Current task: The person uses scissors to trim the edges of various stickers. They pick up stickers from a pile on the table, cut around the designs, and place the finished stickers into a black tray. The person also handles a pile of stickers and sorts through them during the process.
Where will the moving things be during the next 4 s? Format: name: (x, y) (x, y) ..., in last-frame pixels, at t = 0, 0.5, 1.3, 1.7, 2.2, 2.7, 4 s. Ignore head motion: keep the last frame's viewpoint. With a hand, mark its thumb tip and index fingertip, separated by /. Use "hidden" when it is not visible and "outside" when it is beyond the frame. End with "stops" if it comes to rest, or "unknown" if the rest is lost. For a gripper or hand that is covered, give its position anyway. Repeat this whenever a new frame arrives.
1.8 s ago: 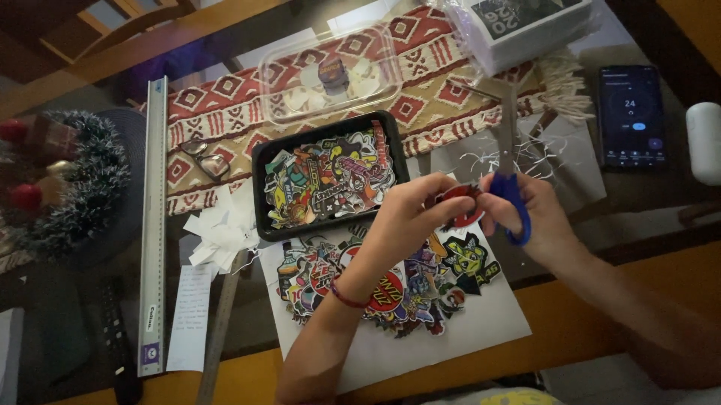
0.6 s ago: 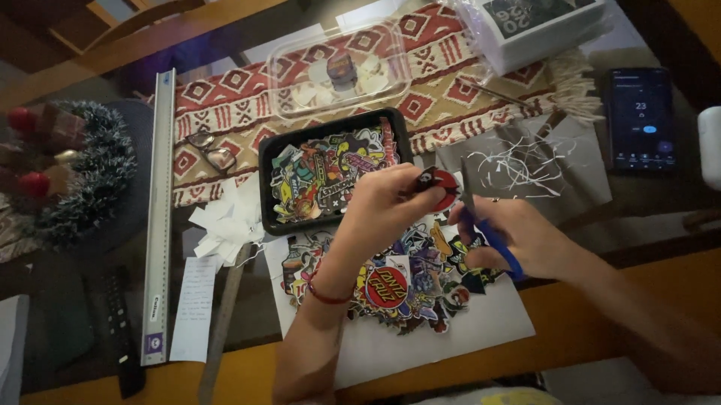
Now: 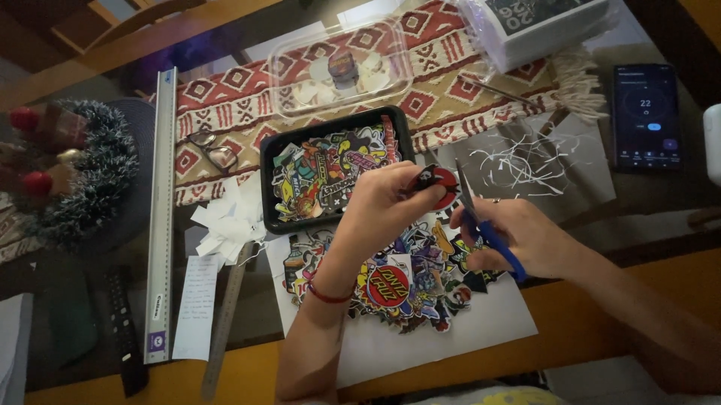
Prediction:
blue-handled scissors: (475, 217) (473, 214) (475, 218) (488, 209) (493, 200) (565, 134) (474, 205)
round red and black sticker: (437, 187) (437, 186) (435, 192) (461, 196) (471, 188) (461, 182) (445, 183)
left hand: (442, 190)/(440, 198) (441, 190)/(436, 199) (436, 198)/(433, 207) (462, 201)/(459, 208) (470, 187)/(476, 192) (461, 184)/(467, 194) (448, 184)/(449, 189)
right hand: (465, 266)/(457, 236) (464, 263)/(457, 243) (469, 275)/(471, 252) (479, 265)/(472, 249) (483, 255)/(476, 238) (598, 129)/(523, 151) (459, 252)/(460, 226)

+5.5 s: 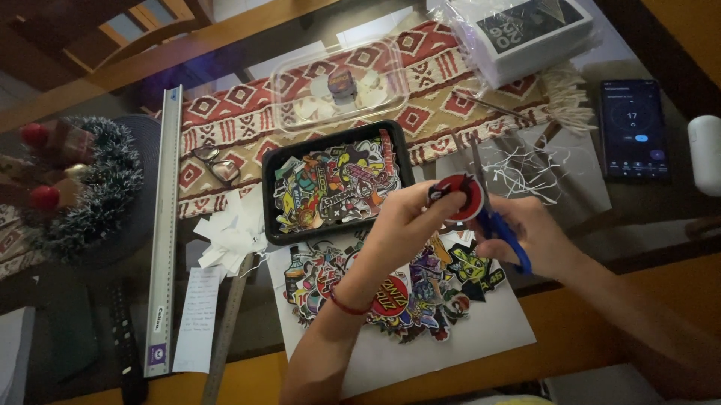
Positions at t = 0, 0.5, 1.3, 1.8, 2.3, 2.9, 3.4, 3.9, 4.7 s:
blue-handled scissors: (486, 207) (535, 149) (503, 180) (512, 179) (477, 216) (475, 217) (473, 216) (481, 208) (498, 194)
round red and black sticker: (458, 197) (452, 203) (459, 207) (456, 184) (442, 180) (440, 180) (439, 179) (447, 184) (452, 184)
left hand: (455, 197)/(466, 202) (454, 211)/(433, 218) (461, 211)/(455, 204) (464, 201)/(464, 204) (446, 200)/(449, 202) (446, 198)/(447, 201) (443, 197)/(444, 200) (457, 200)/(457, 211) (458, 201)/(461, 208)
right hand: (468, 252)/(475, 238) (529, 159)/(496, 173) (482, 212)/(481, 214) (476, 214)/(477, 204) (468, 257)/(470, 237) (465, 260)/(465, 239) (463, 265)/(466, 247) (472, 260)/(463, 244) (474, 228)/(479, 223)

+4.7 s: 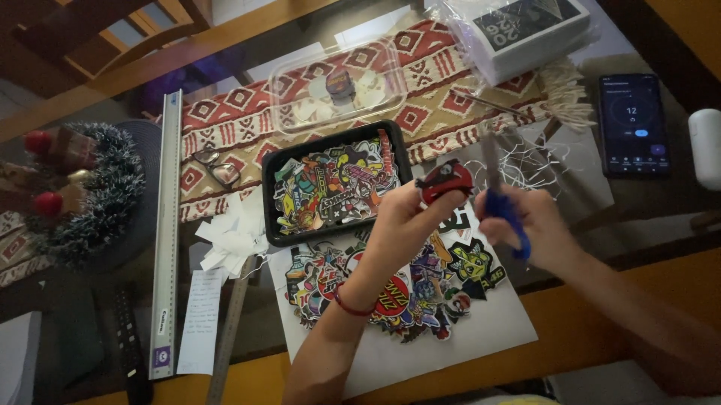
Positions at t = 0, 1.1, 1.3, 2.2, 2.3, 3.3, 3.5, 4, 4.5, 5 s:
blue-handled scissors: (495, 191) (504, 180) (531, 165) (526, 156) (529, 150) (516, 148) (516, 143) (532, 143) (501, 155) (501, 155)
round red and black sticker: (447, 182) (460, 196) (443, 192) (384, 281) stops
left hand: (454, 199)/(457, 206) (449, 202)/(452, 203) (430, 200)/(431, 206) (380, 278)/(379, 254) (379, 282)/(374, 266) (352, 280)/(343, 288) (345, 278)/(329, 292) (297, 260)/(302, 256) (291, 259)/(297, 257) (293, 261)/(296, 264)
right hand: (471, 226)/(477, 221) (478, 210)/(482, 212) (493, 176)/(510, 146) (501, 202)/(522, 140) (508, 195)/(531, 128) (514, 180)/(535, 167) (517, 171)/(544, 160) (550, 153)/(559, 151) (347, 211)/(337, 191) (350, 208)/(338, 188)

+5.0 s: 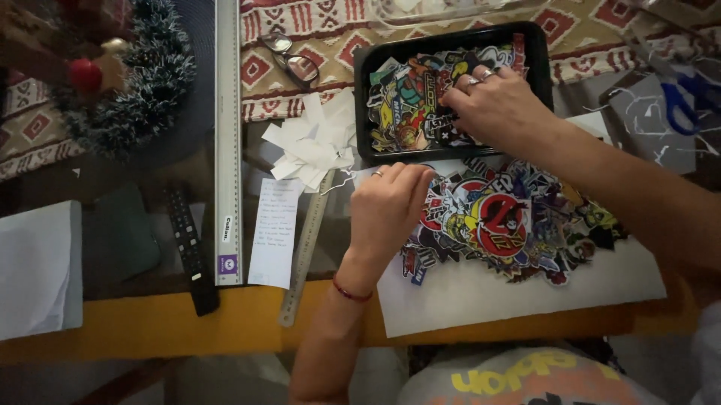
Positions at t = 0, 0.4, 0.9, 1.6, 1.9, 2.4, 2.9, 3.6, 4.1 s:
black sticker with white lettering: (443, 125) (443, 125) (443, 125) hidden hidden hidden (441, 124) (438, 111) (435, 95)
left hand: (432, 173)/(424, 179) (436, 175)/(427, 183) (437, 177)/(431, 178) (441, 180)/(435, 182) (443, 182)/(438, 184) (444, 184)/(439, 186) (446, 184)/(440, 186) (444, 182)/(440, 184) (442, 176)/(439, 172)
right hand: (459, 125)/(452, 99) (451, 130)/(450, 101) (448, 115)/(453, 97) (433, 120)/(434, 100) (431, 124)/(437, 104) (423, 129)/(437, 105) (427, 125)/(434, 105) (429, 87)/(436, 81) (435, 80)/(426, 59)

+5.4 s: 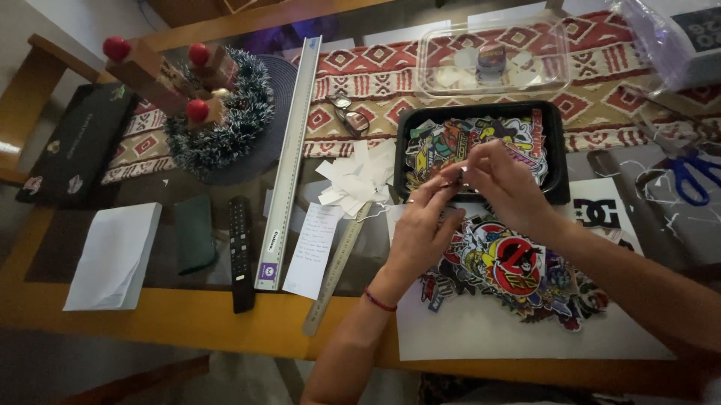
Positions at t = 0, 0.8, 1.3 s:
black sticker with white lettering: (460, 174) (471, 183) (480, 187)
left hand: (465, 212)/(460, 186) (447, 202)/(452, 199) (451, 205)/(451, 189)
right hand: (457, 171)/(456, 166) (498, 174)/(498, 160) (512, 189)/(513, 182)

